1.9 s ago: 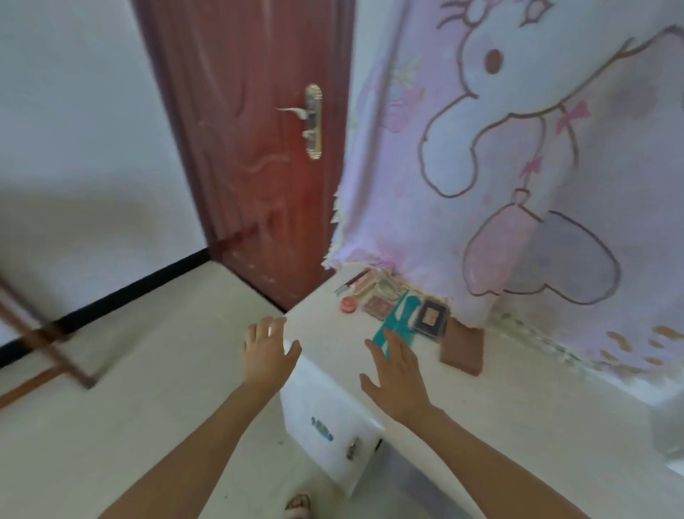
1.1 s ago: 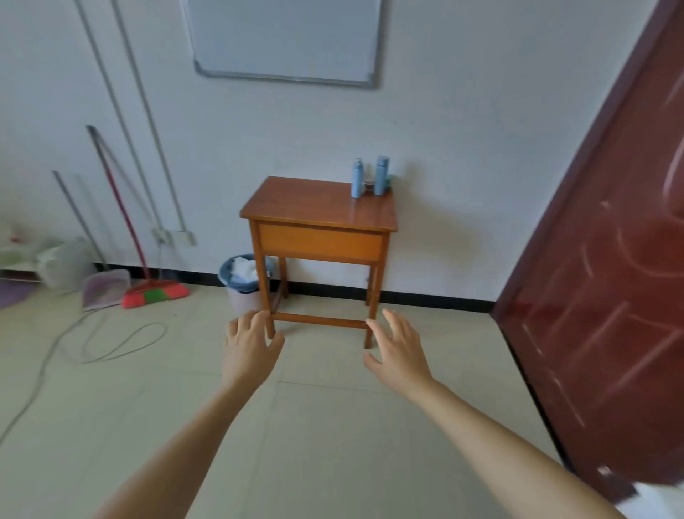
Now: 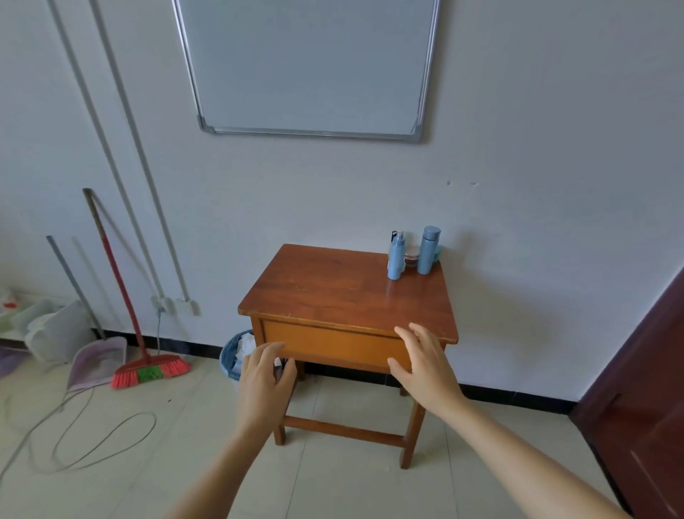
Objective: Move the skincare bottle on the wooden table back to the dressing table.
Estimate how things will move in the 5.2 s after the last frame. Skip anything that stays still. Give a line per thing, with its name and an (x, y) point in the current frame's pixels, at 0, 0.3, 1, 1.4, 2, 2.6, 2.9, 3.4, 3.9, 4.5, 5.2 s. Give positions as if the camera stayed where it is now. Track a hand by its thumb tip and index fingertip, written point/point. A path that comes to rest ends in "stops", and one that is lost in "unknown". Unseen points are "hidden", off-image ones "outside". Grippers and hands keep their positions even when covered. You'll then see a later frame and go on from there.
blue pump bottle: (397, 258) (397, 258) (397, 258) (397, 258) (396, 255) (387, 256) (384, 277) (400, 384) outside hidden hidden
blue bottle with wide cap: (429, 250) (429, 250) (429, 250) (429, 250) (428, 248) (427, 257) (407, 292) (399, 451) hidden hidden hidden
left hand: (288, 357)/(284, 340) (311, 317)/(306, 304) (361, 272)/(358, 265) (402, 257)/(390, 245) (402, 257)/(392, 244) (391, 258)/(389, 244) (384, 280)/(389, 265) (389, 391)/(415, 370) outside unknown
right hand: (387, 354)/(395, 322) (392, 323)/(399, 298) (419, 281)/(429, 269) (432, 252)/(442, 240) (420, 248)/(433, 235) (415, 259)/(433, 238) (393, 293)/(416, 273) (389, 441)/(420, 426) unknown

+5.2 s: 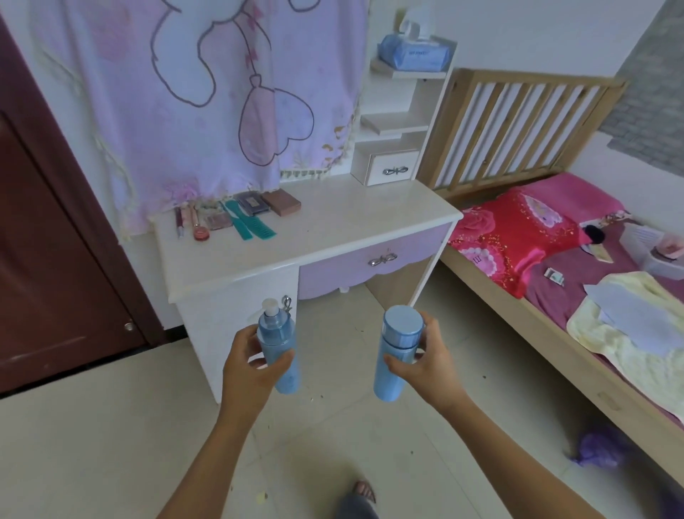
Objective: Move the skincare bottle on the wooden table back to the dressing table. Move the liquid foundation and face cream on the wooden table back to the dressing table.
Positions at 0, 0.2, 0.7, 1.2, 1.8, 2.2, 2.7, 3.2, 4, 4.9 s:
blue pump bottle: (279, 348) (317, 294) (349, 252) (324, 187) (330, 159) (324, 154) (320, 158) (322, 162) (322, 162) hidden
blue bottle with wide cap: (397, 352) (415, 303) (409, 264) (378, 201) (353, 173) (340, 170) (338, 174) (337, 175) (337, 175) hidden
left hand: (290, 351)/(271, 326) (323, 294)/(307, 275) (353, 254)/(342, 239) (329, 191)/(318, 176) (334, 162)/(325, 150) (330, 158)/(319, 147) (328, 162)/(315, 153) (326, 168)/(311, 164) (278, 246)/(265, 250) outside
right hand: (383, 358)/(405, 313) (406, 306)/(425, 267) (405, 259)/(417, 227) (372, 193)/(383, 167) (349, 158)/(359, 141) (338, 153)/(346, 142) (336, 158)/(346, 147) (342, 169)/(349, 154) (293, 223)/(278, 213) outside

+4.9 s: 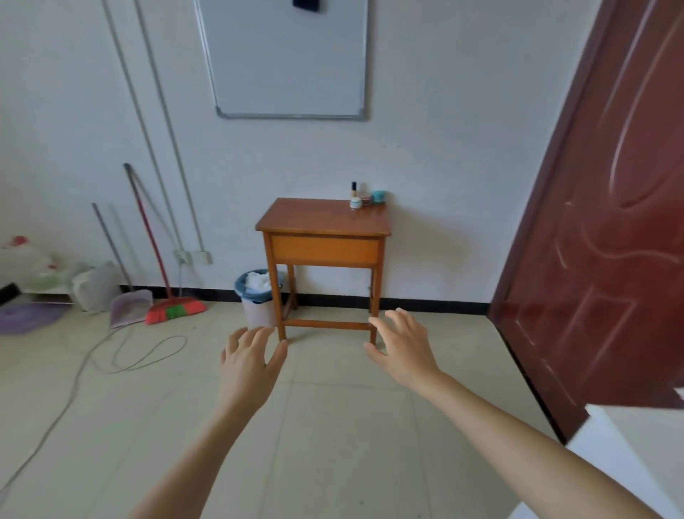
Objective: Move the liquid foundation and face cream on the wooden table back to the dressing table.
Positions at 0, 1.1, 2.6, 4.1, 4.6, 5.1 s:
left hand: (280, 339)/(270, 324) (242, 182)/(239, 178) (324, 181)/(323, 180) (347, 198)/(347, 193) (344, 197)/(344, 192) (341, 196)/(347, 190)
right hand: (364, 337)/(369, 312) (298, 182)/(304, 172) (349, 186)/(354, 183) (350, 204)/(356, 198) (353, 202)/(360, 193) (347, 205)/(358, 198)

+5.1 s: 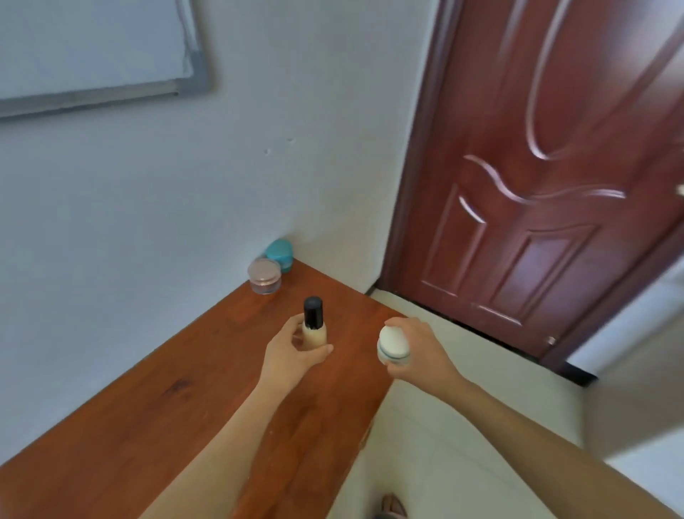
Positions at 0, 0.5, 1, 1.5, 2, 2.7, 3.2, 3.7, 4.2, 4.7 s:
foundation bottle with black cap: (313, 323) (567, 395) outside outside outside outside outside outside outside outside
small white face cream jar: (393, 346) outside outside outside outside outside outside outside outside outside
left hand: (332, 345)/(313, 312) (573, 435)/(570, 394) outside outside outside outside outside outside outside outside
right hand: (382, 358)/(383, 320) outside outside outside outside outside outside outside outside outside

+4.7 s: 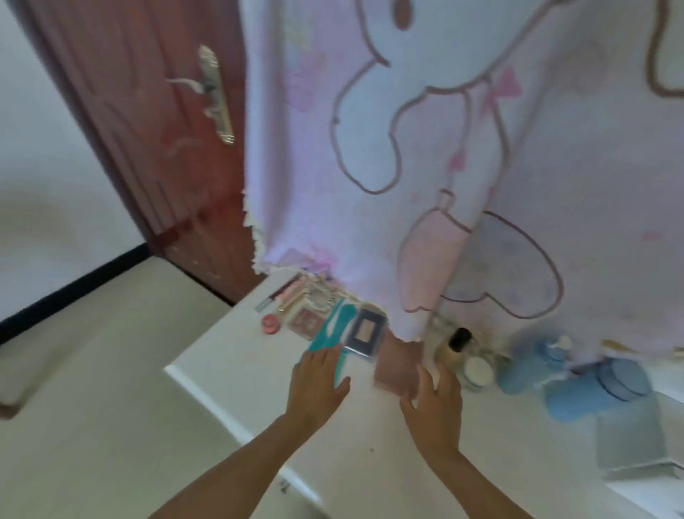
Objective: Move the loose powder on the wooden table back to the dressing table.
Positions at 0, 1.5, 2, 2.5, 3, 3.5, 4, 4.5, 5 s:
pink loose powder jar: hidden outside outside outside outside outside outside outside (57, 442)
left hand: (349, 370)/(340, 335) outside outside outside outside outside outside outside (15, 493)/(92, 398)
right hand: (406, 409)/(418, 373) outside outside outside outside outside outside outside outside

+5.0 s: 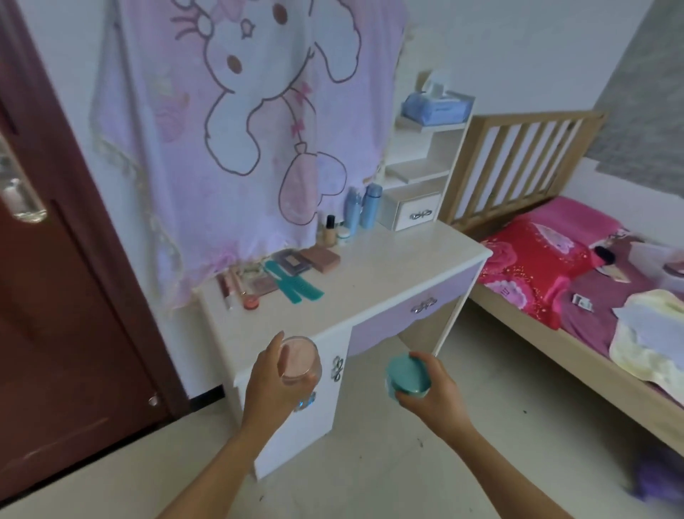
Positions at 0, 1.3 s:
pink loose powder jar: (298, 360) (368, 242)
teal jar: (407, 377) (399, 237)
left hand: (319, 377)/(283, 333) (381, 243)/(360, 237)
right hand: (395, 395)/(407, 356) (395, 243)/(398, 228)

